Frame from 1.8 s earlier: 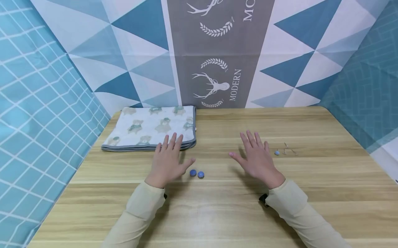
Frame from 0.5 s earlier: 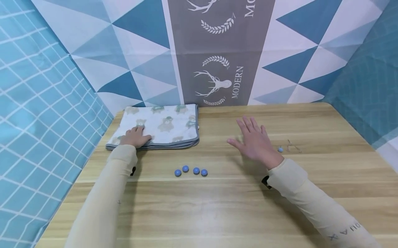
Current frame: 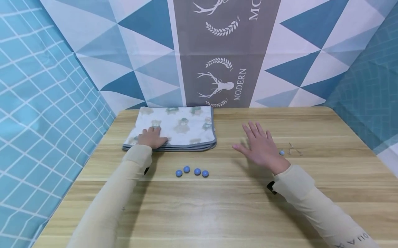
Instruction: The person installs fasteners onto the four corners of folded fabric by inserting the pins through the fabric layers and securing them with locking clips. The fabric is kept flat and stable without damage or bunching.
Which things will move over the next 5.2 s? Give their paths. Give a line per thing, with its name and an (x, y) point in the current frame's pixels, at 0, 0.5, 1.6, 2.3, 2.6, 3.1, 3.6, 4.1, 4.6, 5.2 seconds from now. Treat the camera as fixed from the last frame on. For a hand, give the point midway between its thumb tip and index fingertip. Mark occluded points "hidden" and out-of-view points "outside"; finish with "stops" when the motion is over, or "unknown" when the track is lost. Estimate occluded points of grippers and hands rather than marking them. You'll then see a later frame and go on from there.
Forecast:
folded bear-print fabric with gray trim: (173, 128) (197, 130) (210, 130) (210, 130) (210, 131) (209, 130) stops
fastener pin with pale blue head: (282, 152) (282, 152) (282, 152) (282, 152) (284, 151) (284, 151) (282, 151) (265, 138) (245, 129) (240, 130)
left hand: (158, 132) (183, 134) (225, 135) (245, 149) (243, 144) (240, 132) (233, 127) (230, 125) stops
right hand: (236, 135) (237, 136) (252, 142) (276, 150) (281, 153) (279, 153) (278, 153) (261, 138) (240, 130) (236, 130)

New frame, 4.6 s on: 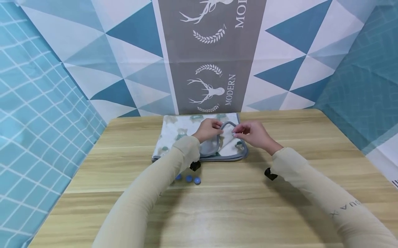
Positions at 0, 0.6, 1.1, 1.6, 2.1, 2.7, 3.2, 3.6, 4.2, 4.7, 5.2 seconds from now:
round blue locking clip: (197, 180) (197, 180) (197, 180) (197, 180) (197, 180) (197, 180) (197, 180) (197, 180) (200, 172) (209, 141) (221, 131)
left hand: (221, 129) (221, 130) (223, 132) (225, 133) (226, 137) (208, 163) (197, 183) (196, 184) (200, 175) (207, 142) (220, 132)

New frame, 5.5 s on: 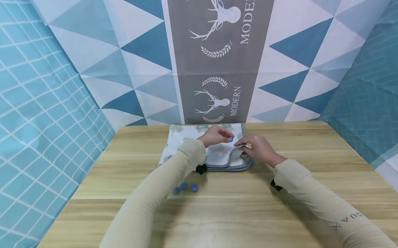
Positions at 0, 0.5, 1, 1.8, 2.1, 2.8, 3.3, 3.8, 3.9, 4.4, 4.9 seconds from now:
fastener pin with pale blue head: hidden hidden hidden hidden hidden hidden hidden (240, 147) (239, 146) (222, 123) (209, 121)
left hand: (229, 140) (230, 140) (230, 139) (230, 141) (233, 143) (232, 140) (232, 149) (232, 146) (231, 145) (215, 122) (200, 121)
right hand: (234, 148) (233, 148) (233, 148) (233, 149) (233, 149) (233, 147) (234, 146) (236, 144) (236, 142) (246, 137) (250, 138)

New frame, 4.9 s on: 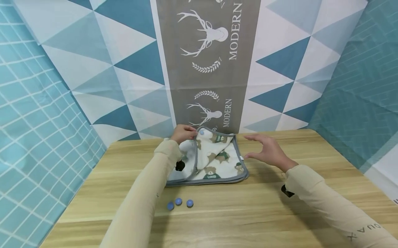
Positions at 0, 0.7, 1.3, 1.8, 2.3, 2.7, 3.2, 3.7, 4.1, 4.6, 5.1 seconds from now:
fastener pin with pale blue head: (202, 132) (196, 140) stops
thin metal pin: hidden hidden hidden hidden (281, 169) (280, 169) (280, 170) (276, 169) (268, 164) (261, 165) (258, 165)
left hand: (193, 133) (187, 137) (186, 159) (176, 171) (174, 175) (174, 175) (177, 170) (200, 159) (227, 172) (236, 179) (235, 172)
right hand: (243, 148) (247, 148) (252, 152) (265, 159) (277, 168) (278, 170) (278, 171) (275, 169) (268, 167) (261, 167) (258, 167)

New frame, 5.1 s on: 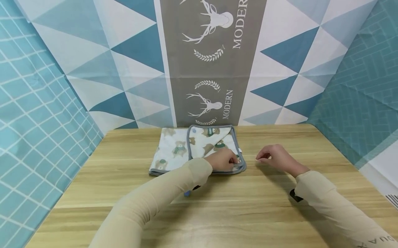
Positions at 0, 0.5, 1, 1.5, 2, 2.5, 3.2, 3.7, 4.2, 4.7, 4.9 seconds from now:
round blue locking clip: (187, 194) (187, 194) (187, 194) (187, 194) (187, 194) (187, 194) (187, 194) (187, 194) (187, 193) (190, 187) (199, 174)
thin metal pin: (256, 159) (247, 154) (235, 148) (231, 147) (230, 147) hidden hidden hidden hidden hidden hidden
left hand: (232, 166) (226, 147) (221, 141) (222, 141) (225, 144) (226, 145) (223, 147) (197, 178) (186, 196) (190, 191) (197, 176)
right hand: (256, 161) (246, 156) (232, 150) (230, 149) (229, 148) (230, 143) (227, 148) stops

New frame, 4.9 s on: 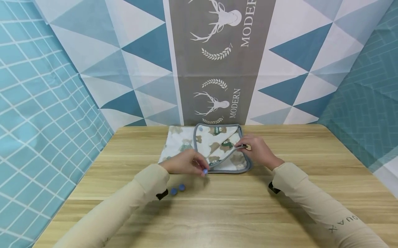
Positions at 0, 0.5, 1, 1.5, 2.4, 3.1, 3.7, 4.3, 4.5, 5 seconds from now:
round blue locking clip: (205, 172) (222, 139) (229, 139) (228, 139) (229, 141) (232, 143) (233, 143) (235, 144) hidden hidden
left hand: (203, 173) (220, 140) (227, 140) (227, 140) (228, 141) (230, 145) (231, 141) (231, 152) (229, 147) (201, 124)
right hand: (233, 149) (232, 147) (231, 147) (231, 148) (231, 150) (232, 151) (232, 151) (232, 150) (234, 148) (241, 145)

